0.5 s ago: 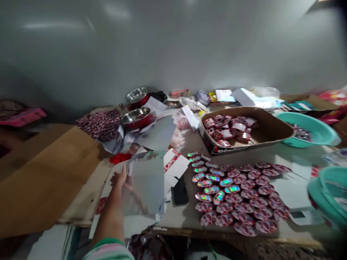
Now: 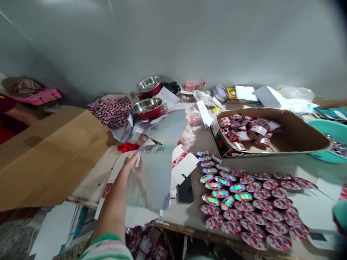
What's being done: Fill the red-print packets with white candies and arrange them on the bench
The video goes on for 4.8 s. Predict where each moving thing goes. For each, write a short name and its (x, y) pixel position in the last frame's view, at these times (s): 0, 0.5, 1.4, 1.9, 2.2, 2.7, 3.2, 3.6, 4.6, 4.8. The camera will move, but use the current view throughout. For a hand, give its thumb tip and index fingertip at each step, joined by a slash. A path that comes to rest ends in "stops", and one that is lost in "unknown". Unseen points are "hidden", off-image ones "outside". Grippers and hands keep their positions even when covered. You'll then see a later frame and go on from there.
holographic sticker sheet: (150, 177) (185, 179) outside outside outside outside (166, 231) (168, 187) (173, 190) (173, 190)
holographic sticker strip: hidden hidden hidden hidden hidden hidden outside (264, 251) (233, 217) (231, 214)
left hand: (138, 152)/(136, 155) (174, 192)/(173, 190) outside outside outside outside (154, 194)/(152, 194) (156, 160)/(152, 157) (220, 215)/(217, 213) (215, 212)/(213, 210)

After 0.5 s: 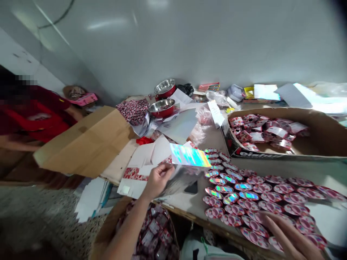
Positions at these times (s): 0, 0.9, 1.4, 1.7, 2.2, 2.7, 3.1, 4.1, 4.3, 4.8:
holographic sticker sheet: (187, 166) outside outside outside (216, 259) (169, 206) (174, 176) (178, 177) stops
holographic sticker strip: hidden hidden hidden hidden hidden (253, 239) (244, 220) (226, 198) (225, 196) (221, 196)
left hand: (174, 169)/(174, 170) outside outside outside (220, 249)/(221, 241) (161, 173)/(159, 174) (165, 150)/(162, 148) (218, 203)/(216, 202) (214, 201)/(213, 199) (209, 197)/(209, 194)

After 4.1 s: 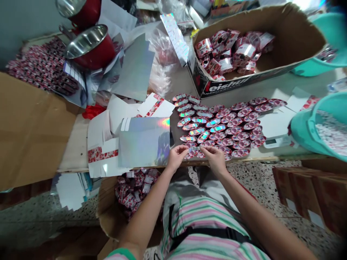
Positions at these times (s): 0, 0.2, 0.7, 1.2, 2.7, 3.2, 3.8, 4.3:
holographic sticker sheet: (145, 142) (145, 142) (145, 142) (145, 142) (147, 145) (143, 152) (153, 214) (157, 209)
holographic sticker strip: (194, 148) (193, 146) (190, 146) (191, 146) (200, 179) stops
left hand: (190, 150)/(188, 149) (186, 149)/(185, 148) (182, 146)/(181, 143) (181, 146)/(181, 142) (122, 138)/(111, 138) (131, 154)/(132, 149) (135, 221)/(112, 190) (153, 196)/(154, 193)
right hand: (201, 148)/(201, 148) (200, 147)/(200, 147) (196, 144)/(197, 143) (196, 145)/(196, 143) (214, 163)/(215, 157) (216, 167)/(214, 158) (173, 204)/(182, 201) (172, 204)/(160, 196)

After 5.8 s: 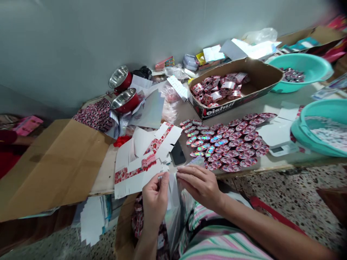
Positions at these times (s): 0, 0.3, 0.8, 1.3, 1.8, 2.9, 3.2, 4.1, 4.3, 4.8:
holographic sticker sheet: (176, 206) (176, 207) (169, 194) (176, 205) (173, 206) (174, 207) (175, 199) (162, 175) (159, 174) (163, 170)
holographic sticker strip: hidden hidden hidden hidden (178, 169) (175, 168) (182, 173) (227, 168) (223, 168) (209, 166)
left hand: (169, 174)/(170, 179) (168, 175)/(168, 180) (148, 173)/(148, 176) (170, 175)/(171, 178) (167, 175)/(169, 177) (169, 175)/(170, 177) (167, 170)/(168, 172) (163, 151)/(161, 145) (171, 161)/(169, 156) (208, 167)/(207, 166)
right hand: (183, 182)/(176, 177) (184, 184)/(178, 181) (220, 156)/(217, 155) (188, 179)/(185, 158) (186, 184)/(180, 174) (186, 182)/(182, 173) (191, 182)/(188, 170) (231, 166)/(237, 150) (229, 165)/(234, 149) (218, 164)/(222, 148)

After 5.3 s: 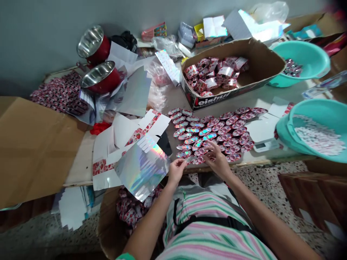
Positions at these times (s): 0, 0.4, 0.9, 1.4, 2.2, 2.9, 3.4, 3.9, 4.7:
holographic sticker strip: (195, 158) (196, 157) (196, 158) (194, 158) (190, 161) (190, 162) hidden hidden (203, 162)
left hand: (187, 162)/(187, 161) (188, 162)/(186, 163) (188, 161)/(187, 162) (187, 162)/(187, 163) (186, 163)/(187, 164) (185, 164)/(184, 167) (150, 169)/(149, 169) (176, 171)/(173, 170) (201, 167)/(201, 165)
right hand: (204, 156)/(208, 142) (206, 154)/(209, 141) (205, 155)/(208, 142) (199, 156)/(198, 144) (193, 156)/(199, 143) (192, 157)/(196, 144) unknown

